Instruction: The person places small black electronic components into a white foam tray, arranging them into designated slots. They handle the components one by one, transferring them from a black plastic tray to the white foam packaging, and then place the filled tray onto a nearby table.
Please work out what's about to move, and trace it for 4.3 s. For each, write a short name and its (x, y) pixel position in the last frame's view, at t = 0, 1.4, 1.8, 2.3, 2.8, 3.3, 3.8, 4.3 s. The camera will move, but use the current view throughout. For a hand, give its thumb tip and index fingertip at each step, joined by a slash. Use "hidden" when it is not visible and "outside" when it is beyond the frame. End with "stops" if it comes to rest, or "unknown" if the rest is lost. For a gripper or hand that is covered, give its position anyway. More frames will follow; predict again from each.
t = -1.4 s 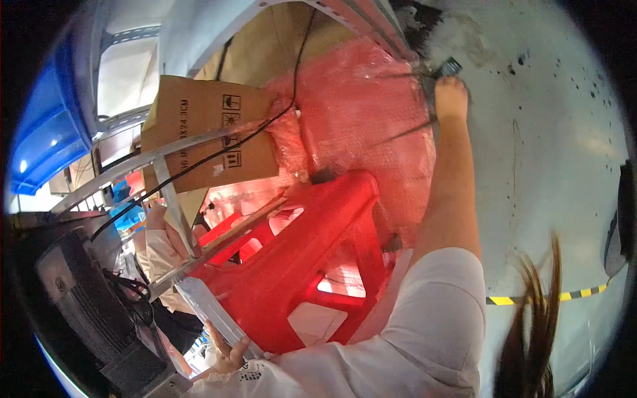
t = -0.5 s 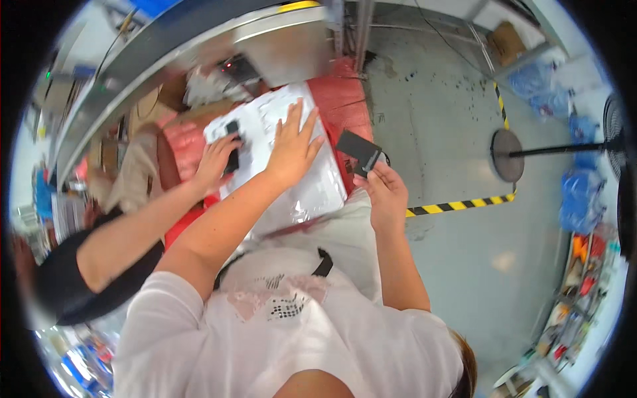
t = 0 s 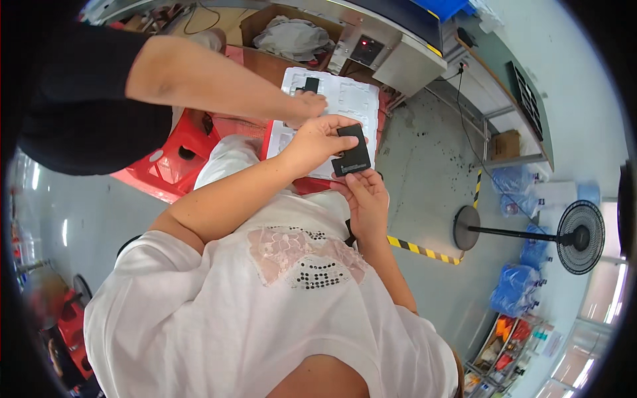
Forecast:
black L-shaped battery: (352, 151) (429, 194) (418, 190) (385, 174) (358, 128) (345, 135) stops
white six-slot tray: (326, 119) (326, 119) (326, 119) (326, 119) (326, 119) (326, 119) (327, 128) (321, 135)
left hand: (355, 140)/(361, 128) (417, 197)/(415, 206) (406, 188)/(402, 200) (373, 185)/(360, 189) (297, 137)/(303, 123) (289, 127)/(285, 111) (283, 116)/(275, 112) (277, 127)/(267, 115)
right hand: (352, 173)/(352, 165) (450, 221)/(434, 218) (440, 194)/(424, 201) (391, 181)/(387, 182) (367, 137)/(367, 132) (362, 152)/(369, 140) (362, 160)/(371, 172) (341, 163)/(360, 149)

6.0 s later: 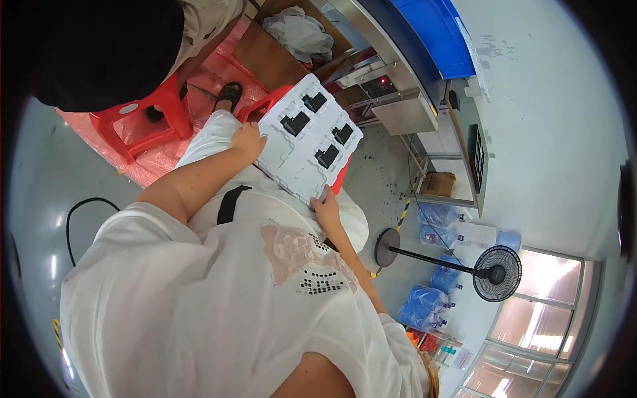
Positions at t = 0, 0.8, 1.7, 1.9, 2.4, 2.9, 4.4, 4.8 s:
black L-shaped battery: hidden (415, 38) (424, 73) (425, 82) (449, 97) (282, 145) stops
black L-shaped battery: hidden hidden hidden hidden hidden hidden outside (393, 15)
left hand: (265, 140)/(252, 130) (329, 97)/(333, 90) (257, 126)/(251, 120) (255, 126)/(249, 124) (251, 126)/(246, 131) (259, 139)/(251, 134) (270, 160)/(278, 129) (269, 157)/(279, 129)
right hand: (312, 200)/(327, 187) (424, 43)/(430, 61) (422, 75)/(437, 76) (422, 86)/(424, 93) (457, 103)/(448, 105) (292, 157)/(297, 150) (390, 59)/(392, 56) (390, 24)/(402, 25)

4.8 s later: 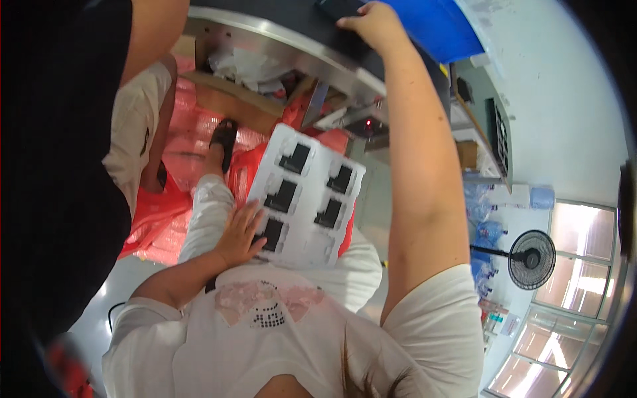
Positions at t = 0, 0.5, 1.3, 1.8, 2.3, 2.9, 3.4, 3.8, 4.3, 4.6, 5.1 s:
black L-shaped battery: (340, 8) (345, 225) (316, 240) (313, 237) (313, 237) (313, 237) hidden hidden hidden hidden hidden
white six-slot tray: hidden hidden hidden hidden hidden (194, 9) (299, 204) (300, 210) (297, 200) (298, 199) (297, 194)
left hand: (264, 241)/(261, 210) (260, 229)/(251, 198) (257, 252)/(264, 229) (255, 250)/(265, 228) (246, 162)/(232, 139) (188, 42)/(185, 30) (220, 231)/(229, 205) (236, 212)/(232, 212) (241, 210)/(230, 205) stops
right hand: (343, 21)/(361, 14) (358, 222)/(356, 214) (313, 248)/(323, 235) (321, 239)/(322, 237) (307, 258)/(311, 246) (309, 257)/(313, 246) (356, 239)/(335, 240) (331, 237)/(331, 237) (331, 217)/(345, 220) (331, 225)/(340, 227) (334, 225)/(337, 235)

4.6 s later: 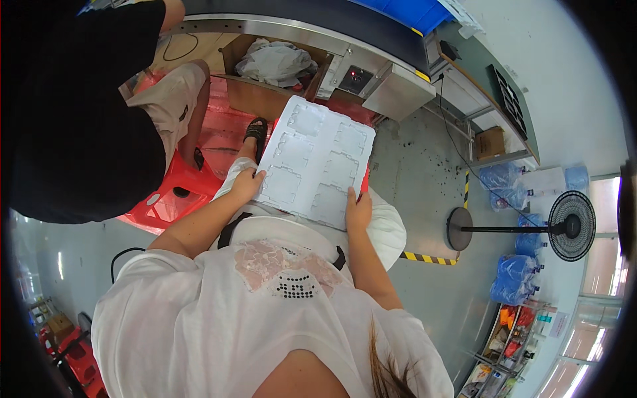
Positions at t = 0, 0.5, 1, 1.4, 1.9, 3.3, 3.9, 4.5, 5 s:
black L-shaped battery: hidden hidden hidden outside outside (347, 138) stops
black L-shaped battery: hidden hidden hidden hidden outside (304, 120) stops
left hand: (264, 172)/(257, 174) (267, 170)/(255, 178) (265, 178)/(257, 183) (267, 181)/(258, 180) outside (313, 109)/(311, 109) (303, 151)/(301, 130) (307, 158)/(307, 134) (308, 158)/(307, 133)
right hand: (349, 188)/(360, 195) (352, 189)/(360, 206) (350, 209)/(356, 211) (348, 208)/(361, 205) (336, 3)/(347, 0) (342, 164)/(347, 150) (334, 148)/(338, 140) (344, 63)/(366, 38) (302, 189)/(297, 180)

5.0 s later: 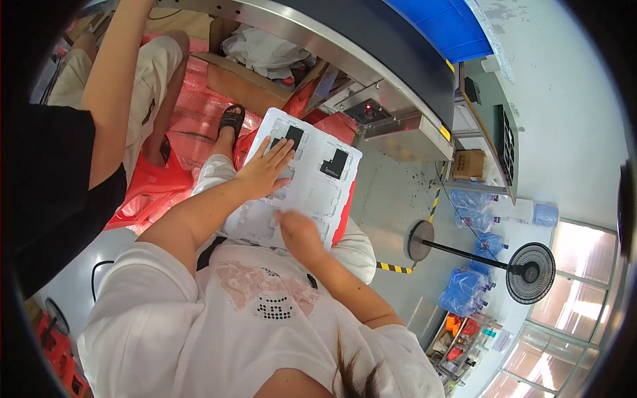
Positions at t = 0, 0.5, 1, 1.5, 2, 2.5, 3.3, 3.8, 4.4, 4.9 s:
black L-shaped battery: hidden hidden hidden hidden (342, 179) (323, 197) stops
black L-shaped battery: hidden hidden hidden hidden (316, 149) (276, 179) stops
black L-shaped battery: hidden hidden hidden hidden hidden hidden hidden hidden outside (378, 73)
left hand: (288, 181)/(292, 151) (287, 175)/(291, 153) outside (339, 9)/(344, 1) (320, 130)/(323, 118) (272, 183)/(275, 158) (260, 183)/(249, 145) (275, 141)/(251, 119) outside outside
right hand: (281, 227)/(276, 216) (292, 211)/(292, 203) outside outside (355, 177)/(353, 165) (305, 221)/(312, 205) (308, 218)/(313, 202) (318, 209)/(324, 200) (396, 4)/(408, 1) (399, 29)/(406, 24)

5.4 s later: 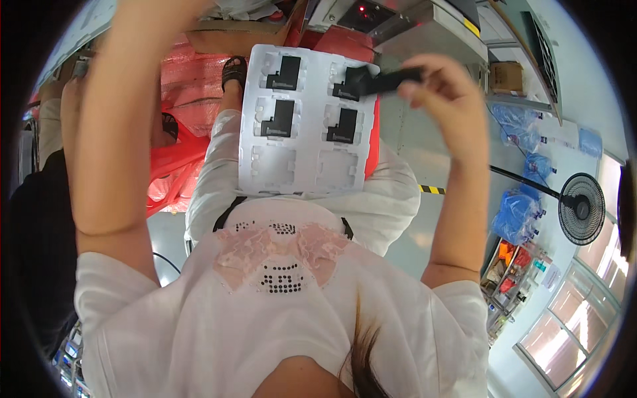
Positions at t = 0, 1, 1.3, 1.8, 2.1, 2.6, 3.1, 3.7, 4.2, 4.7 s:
black L-shaped battery: (386, 80) (340, 170) (339, 168) (337, 173) (337, 173) (337, 173) hidden hidden hidden hidden
white six-slot tray: hidden hidden hidden (420, 23) (420, 23) (409, 74) (308, 128) (308, 120) stops
left hand: outside (277, 147)/(279, 135) (272, 155)/(258, 121) (288, 156)/(289, 121) (324, 114)/(299, 77) (255, 3)/outside (258, 91)/(246, 91) (254, 89)/(245, 99) (256, 135)/(244, 141) (272, 133)/(255, 135)
right hand: (407, 88)/(406, 71) (335, 183)/(335, 167) (332, 188)/(329, 168) (340, 186)/(341, 166) (415, 139)/(450, 122) (430, 158)/(439, 148) (364, 154)/(371, 147) (368, 136)/(368, 151) (347, 164)/(371, 158) (360, 153)/(371, 156)

